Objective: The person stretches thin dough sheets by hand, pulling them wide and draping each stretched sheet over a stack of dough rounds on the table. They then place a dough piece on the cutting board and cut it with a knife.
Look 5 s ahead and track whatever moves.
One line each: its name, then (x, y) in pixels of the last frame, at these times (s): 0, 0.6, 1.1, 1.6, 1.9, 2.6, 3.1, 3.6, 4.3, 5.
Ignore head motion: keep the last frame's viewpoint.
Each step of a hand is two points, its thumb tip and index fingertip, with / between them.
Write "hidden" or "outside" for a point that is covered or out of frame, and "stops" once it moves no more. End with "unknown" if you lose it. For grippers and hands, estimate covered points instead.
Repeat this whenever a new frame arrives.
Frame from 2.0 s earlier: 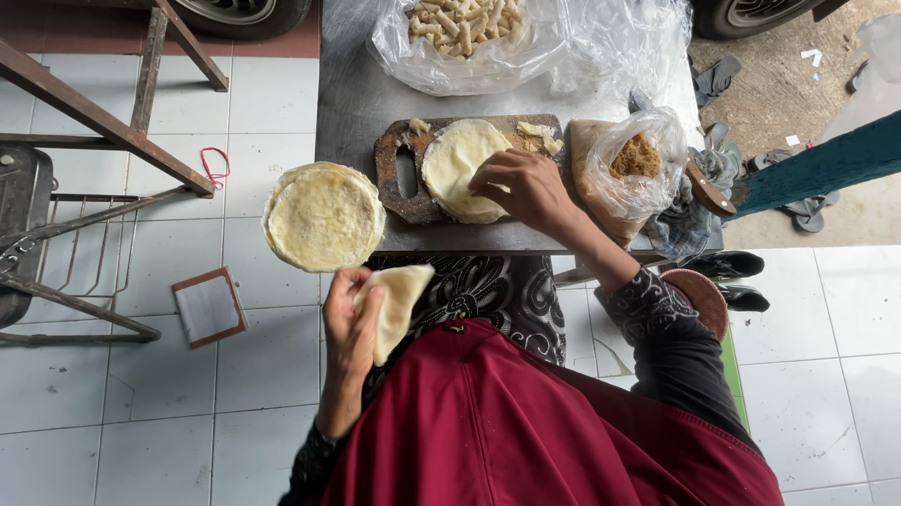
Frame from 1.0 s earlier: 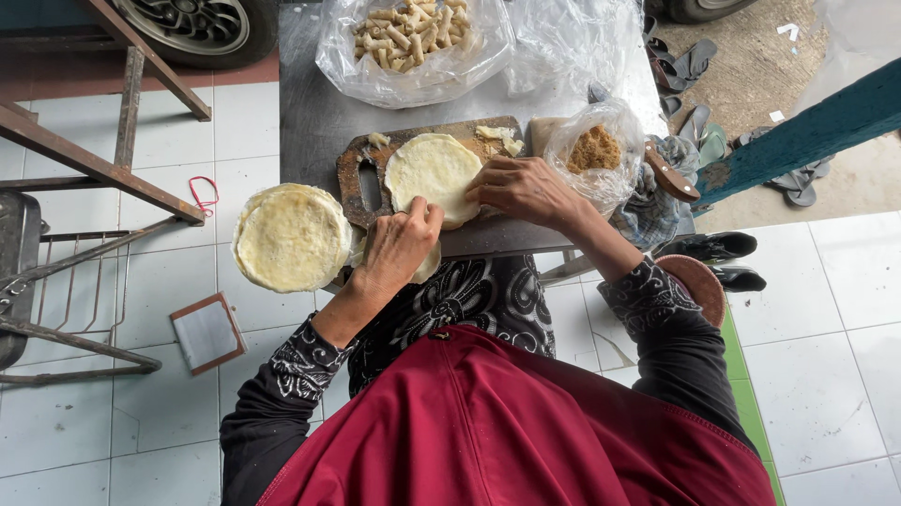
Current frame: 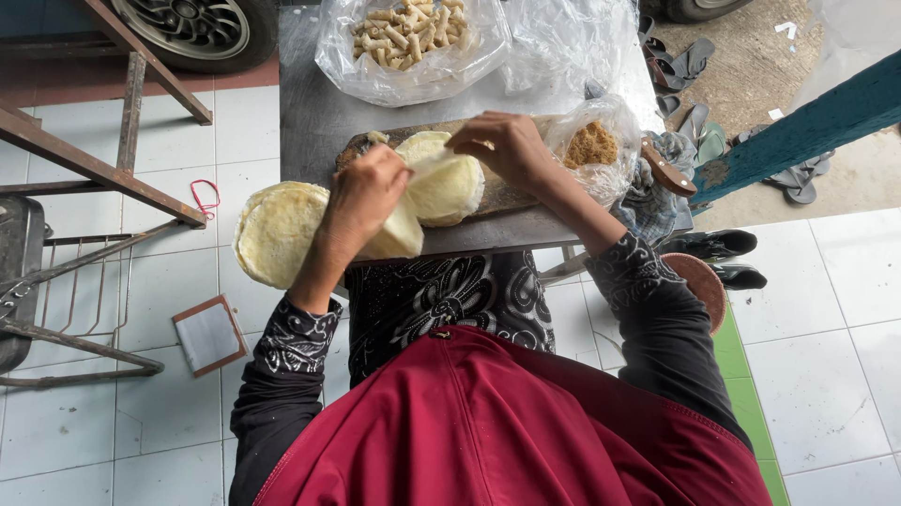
thin dough sheet: (396, 235) (359, 347) (425, 337) (404, 327) (399, 318) (374, 282) (356, 247) (353, 245) (370, 252) (383, 257)
thin dough sheet: (431, 164) (353, 287) (446, 313) (418, 290) (394, 269) (388, 255) (406, 203) (421, 194) (423, 173) (423, 174)
left hand: (410, 175)/(406, 173) (366, 284)/(357, 276) (448, 273)/(460, 259) (403, 253)/(427, 249) (409, 241)/(411, 214) (406, 211)/(409, 198) (407, 179)/(409, 152) (397, 178)/(411, 134) (403, 211)/(408, 208) (410, 204)/(411, 194)
right hand: (449, 147)/(448, 146) (446, 201)/(450, 198) (463, 220)/(463, 207) (466, 220)/(464, 203) (422, 273)/(419, 238) (421, 237)/(401, 191) (444, 175)/(443, 174) (462, 154)/(458, 148) (473, 190)/(468, 187) (475, 197)/(468, 190)

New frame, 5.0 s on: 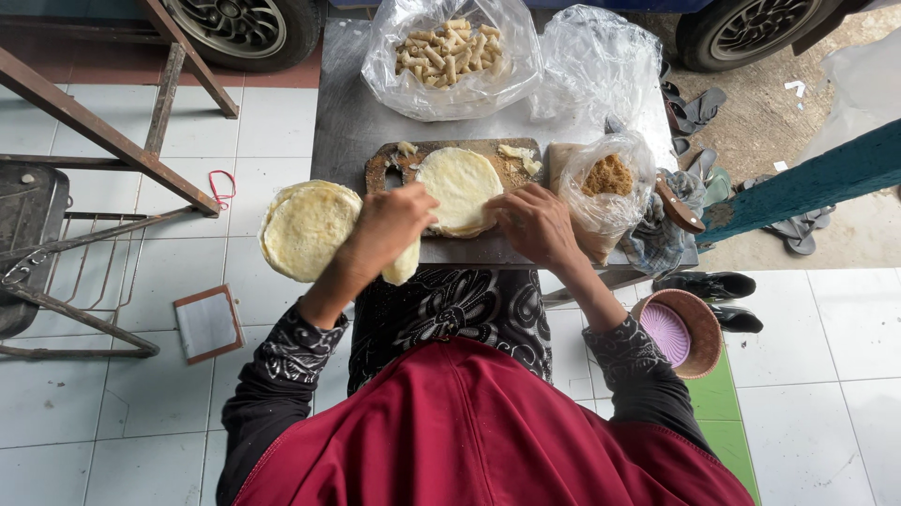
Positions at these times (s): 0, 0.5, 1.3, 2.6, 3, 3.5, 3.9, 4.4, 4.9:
thin dough sheet: (403, 261) (433, 237) (433, 246) (480, 259) (477, 260) (482, 267) (472, 280) (471, 285) (471, 311)
left hand: (433, 214)/(435, 204) (428, 204)/(432, 183) (378, 226)/(444, 206) (441, 247)/(482, 227) (455, 256)/(485, 234) (443, 263)/(487, 247) (443, 275)/(472, 264) (451, 295)/(467, 263) (458, 292)/(463, 286)
right hand: (496, 213)/(490, 206) (455, 236)/(450, 201) (456, 236)/(464, 215) (470, 293)/(464, 292) (476, 281)/(470, 284) (482, 287)/(472, 294) (523, 273)/(515, 274) (496, 280)/(495, 274) (496, 297)/(486, 274)

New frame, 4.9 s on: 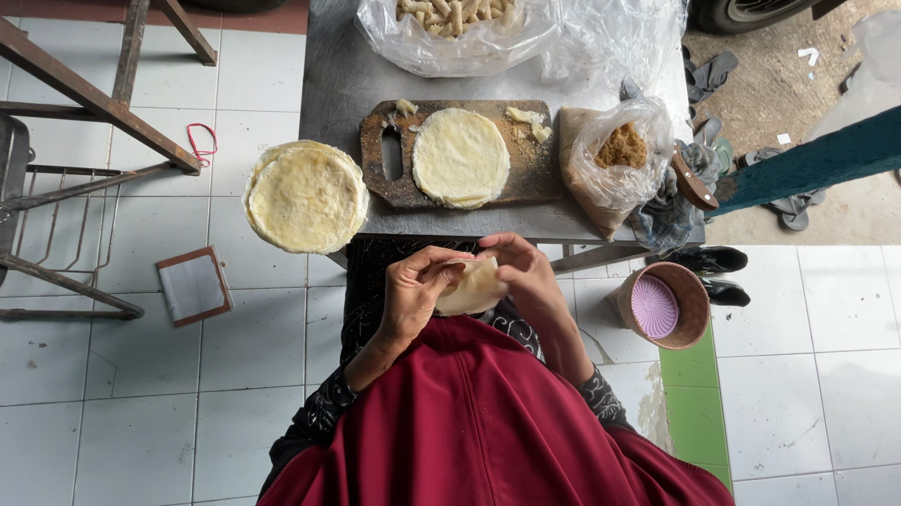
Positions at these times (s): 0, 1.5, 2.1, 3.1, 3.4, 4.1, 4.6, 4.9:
thin dough sheet: (470, 285) (410, 243) hidden (437, 208) (459, 200) (462, 183) (468, 154) (465, 157)
thin dough sheet: hidden (488, 220) (459, 151) (462, 134) (462, 134) (462, 134) hidden hidden
left hand: (457, 265)/(462, 259) (481, 197)/(475, 188) (428, 194)/(432, 194) (436, 160)/(451, 157) (438, 187)/(451, 166) (453, 159)/(460, 148) (448, 122)/(441, 120) (440, 124)/(422, 113)
right hand: (496, 272)/(486, 247) (513, 195)/(507, 194) (499, 182)/(489, 178) (467, 193)/(464, 185) (509, 180)/(503, 167) (494, 168)/(497, 133) (487, 123)/(493, 93) (489, 133)/(490, 107)

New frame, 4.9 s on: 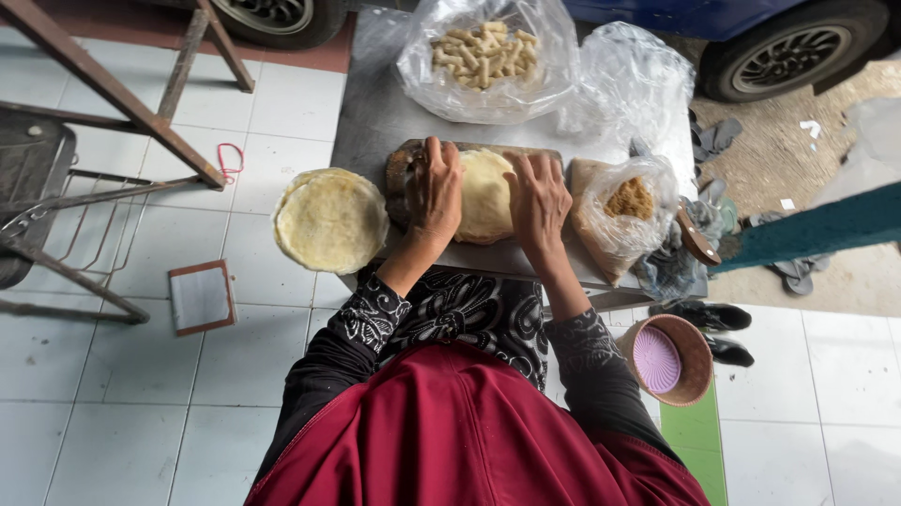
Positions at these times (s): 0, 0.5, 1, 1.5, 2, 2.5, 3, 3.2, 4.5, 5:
thick stack of dough rounds: (331, 221) (336, 219) (368, 225) (394, 246) (354, 226) (346, 227) stops
thin bunch of dough sheets: hidden hidden hidden (444, 234) (581, 249) (443, 246) (422, 224) (425, 220) (464, 256) (465, 264)
left hand: (461, 164)/(446, 153) (278, 213)/(292, 222) (323, 224)/(336, 199) (366, 261)/(384, 252) (313, 200)/(304, 187) (370, 206)/(448, 201) (358, 211)/(402, 173) (363, 211)/(405, 177) (453, 307)/(451, 238) (452, 305)/(470, 264)
right hand: (507, 176)/(510, 153) (362, 283)/(346, 242) (402, 261)/(388, 241) (448, 234)/(444, 228) (622, 249)/(611, 233) (436, 323)/(434, 272) (421, 267)/(420, 260) (426, 271)/(426, 264) (469, 273)/(467, 275) (522, 253)/(495, 254)

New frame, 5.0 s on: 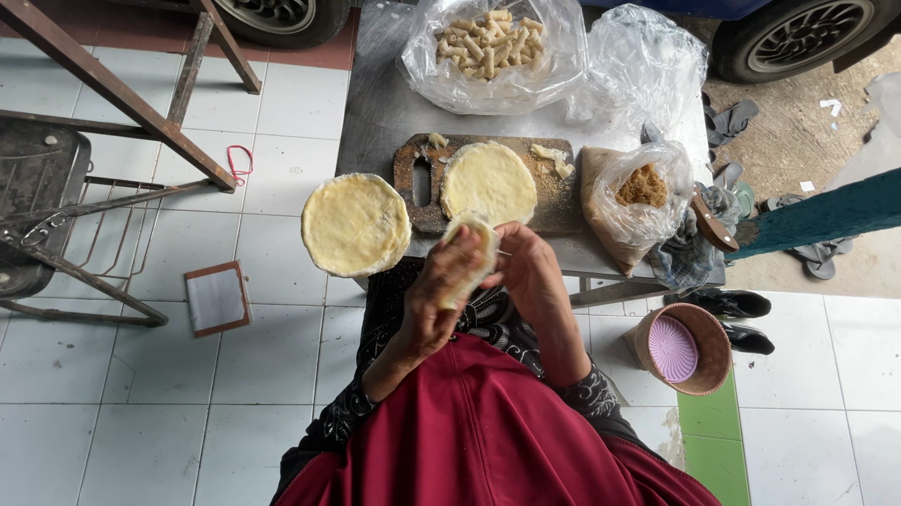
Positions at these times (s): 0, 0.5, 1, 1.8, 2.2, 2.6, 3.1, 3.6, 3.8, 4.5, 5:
thin bunch of dough sheets: (472, 257) (458, 255) (465, 243) (487, 276) (453, 250) (451, 251) (426, 247) (426, 226) (434, 227) (427, 226) (416, 210)
left hand: (460, 299)/(477, 257) (463, 275)/(447, 249) (452, 270)/(455, 258) (443, 283)/(476, 266) (431, 259)/(438, 231) (458, 287)/(452, 256) (438, 292)/(438, 259) (466, 275)/(435, 224) (469, 271)/(454, 236) (409, 240)/(427, 217) (400, 232)/(420, 217)
right hand: (530, 245)/(502, 246) (476, 269)/(466, 262) (508, 254)/(476, 238) (501, 303)/(525, 247) (480, 289)/(517, 241) (498, 266)/(505, 262) (478, 264)/(469, 262) (457, 240)/(459, 230) (458, 236)/(460, 222) (449, 262)/(483, 192) (485, 240)/(493, 165)

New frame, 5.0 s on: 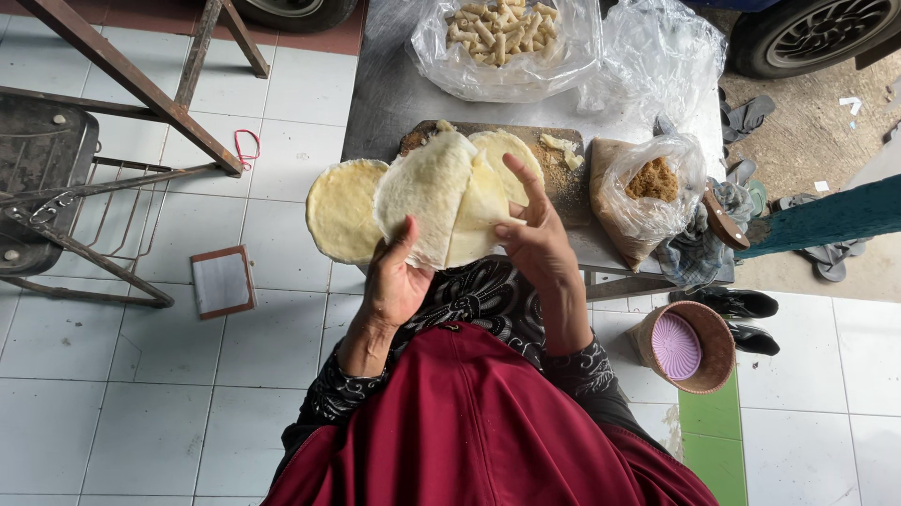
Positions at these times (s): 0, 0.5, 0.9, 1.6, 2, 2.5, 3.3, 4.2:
thin bunch of dough sheets: (424, 200) (417, 203) (320, 202) (355, 219) (348, 224) (362, 228) (420, 220) (463, 230)
thin dough sheet: (480, 214) (502, 225) (594, 179) (493, 179) (494, 182) (495, 179) stops
left hand: (407, 222)/(428, 206) (383, 215)/(403, 196) (287, 223)/(303, 192) (316, 229)/(336, 206) (312, 236)/(331, 213) (324, 238)/(344, 215) (394, 220)/(410, 210) (447, 231)/(443, 204)
right hand: (494, 232)/(504, 155) (510, 233)/(547, 145) (578, 213)/(609, 103) (509, 175)/(512, 126) (507, 155)/(501, 134) (509, 145)/(506, 113) (468, 238)/(466, 227) (479, 237)/(491, 211)

